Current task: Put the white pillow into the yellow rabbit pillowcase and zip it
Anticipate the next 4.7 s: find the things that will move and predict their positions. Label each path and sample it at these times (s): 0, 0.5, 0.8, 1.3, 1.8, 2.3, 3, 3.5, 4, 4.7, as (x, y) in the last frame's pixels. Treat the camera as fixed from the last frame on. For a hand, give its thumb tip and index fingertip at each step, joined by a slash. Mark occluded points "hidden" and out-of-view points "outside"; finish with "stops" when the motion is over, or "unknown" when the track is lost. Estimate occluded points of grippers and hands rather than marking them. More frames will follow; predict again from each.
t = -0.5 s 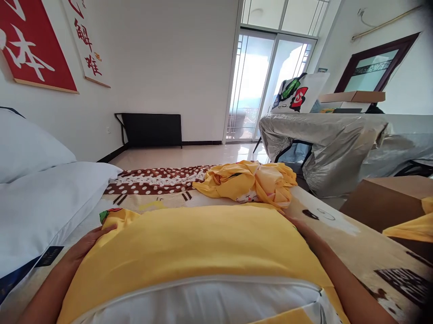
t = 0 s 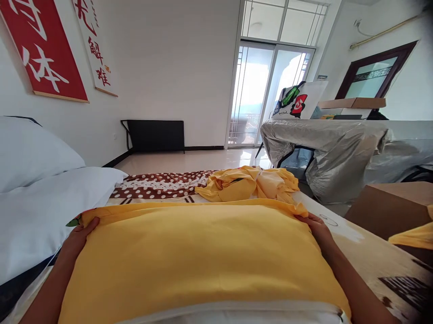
white pillow in yellow rabbit pillowcase: (202, 269) (202, 269) (204, 305) outside outside (202, 322) (185, 286) (188, 280) (203, 271) (211, 275)

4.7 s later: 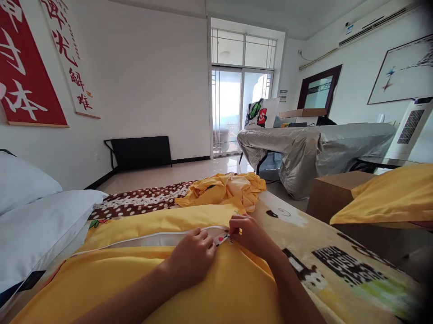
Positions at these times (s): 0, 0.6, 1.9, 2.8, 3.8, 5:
left hand: (213, 254)/(209, 253) (221, 231)/(224, 237) (221, 233)/(225, 233) (219, 232)/(221, 234) (217, 235)/(220, 238) (218, 237)/(221, 243)
right hand: (236, 232)/(233, 238) (236, 233)/(233, 240) (230, 234)/(232, 237) (233, 237)/(233, 242) (229, 243)/(227, 241) (231, 243)/(229, 241)

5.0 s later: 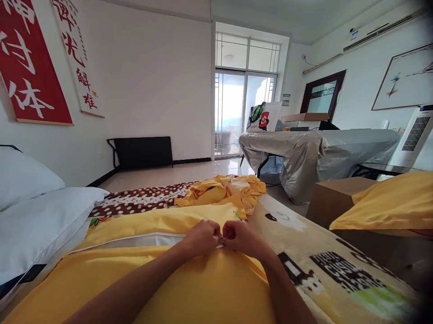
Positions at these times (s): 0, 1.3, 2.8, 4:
left hand: (215, 238)/(218, 243) (210, 232)/(211, 239) (200, 227)/(201, 235) (175, 246)/(180, 249)
right hand: (228, 244)/(226, 242) (229, 229)/(225, 233) (212, 234)/(211, 241) (208, 242)/(201, 245)

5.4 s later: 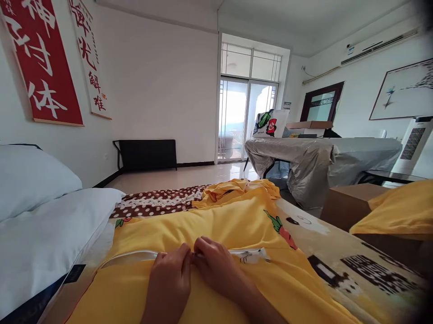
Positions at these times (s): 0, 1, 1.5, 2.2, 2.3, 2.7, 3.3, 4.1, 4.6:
white pillow in yellow rabbit pillowcase: (196, 263) (182, 280) (187, 286) (184, 270) (201, 251) (230, 245) stops
left hand: (187, 251)/(189, 264) (145, 257)/(151, 264) (149, 257)/(151, 266) (132, 245)/(135, 254) (138, 242)/(145, 243) (158, 244)/(164, 250) (159, 248)/(164, 256) (161, 248)/(162, 257) (158, 252)/(157, 265)
right hand: (197, 255)/(199, 260) (189, 257)/(185, 259) (162, 258)/(161, 265) (169, 224)/(170, 230) (173, 211)/(176, 215) (198, 245)/(202, 248) (171, 248)/(171, 249) (175, 258)/(175, 267) (177, 263)/(175, 273)

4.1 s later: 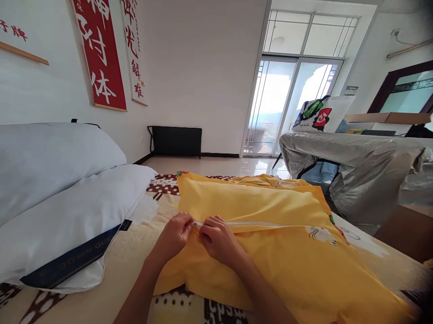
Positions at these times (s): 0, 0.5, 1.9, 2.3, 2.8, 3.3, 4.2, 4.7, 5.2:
left hand: (191, 222)/(192, 229) (189, 225)/(188, 235) (187, 225)/(185, 234) (193, 230)/(190, 239) (186, 229)/(183, 234) (188, 229)/(185, 235) (185, 230)/(192, 223) (186, 231)/(180, 237) (188, 222)/(178, 233)
right hand: (202, 233)/(203, 240) (205, 238)/(202, 246) (201, 227)/(200, 232) (199, 232)/(200, 237) (197, 230)/(198, 237) (196, 232)/(198, 239) (198, 230)/(199, 234) (204, 245)/(204, 234) (227, 230)/(229, 239)

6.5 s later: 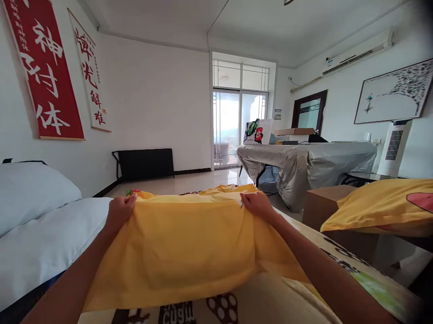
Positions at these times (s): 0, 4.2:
white pillow in yellow rabbit pillowcase: (193, 234) (183, 264)
right hand: (241, 197)/(244, 207) (290, 284)/(288, 288)

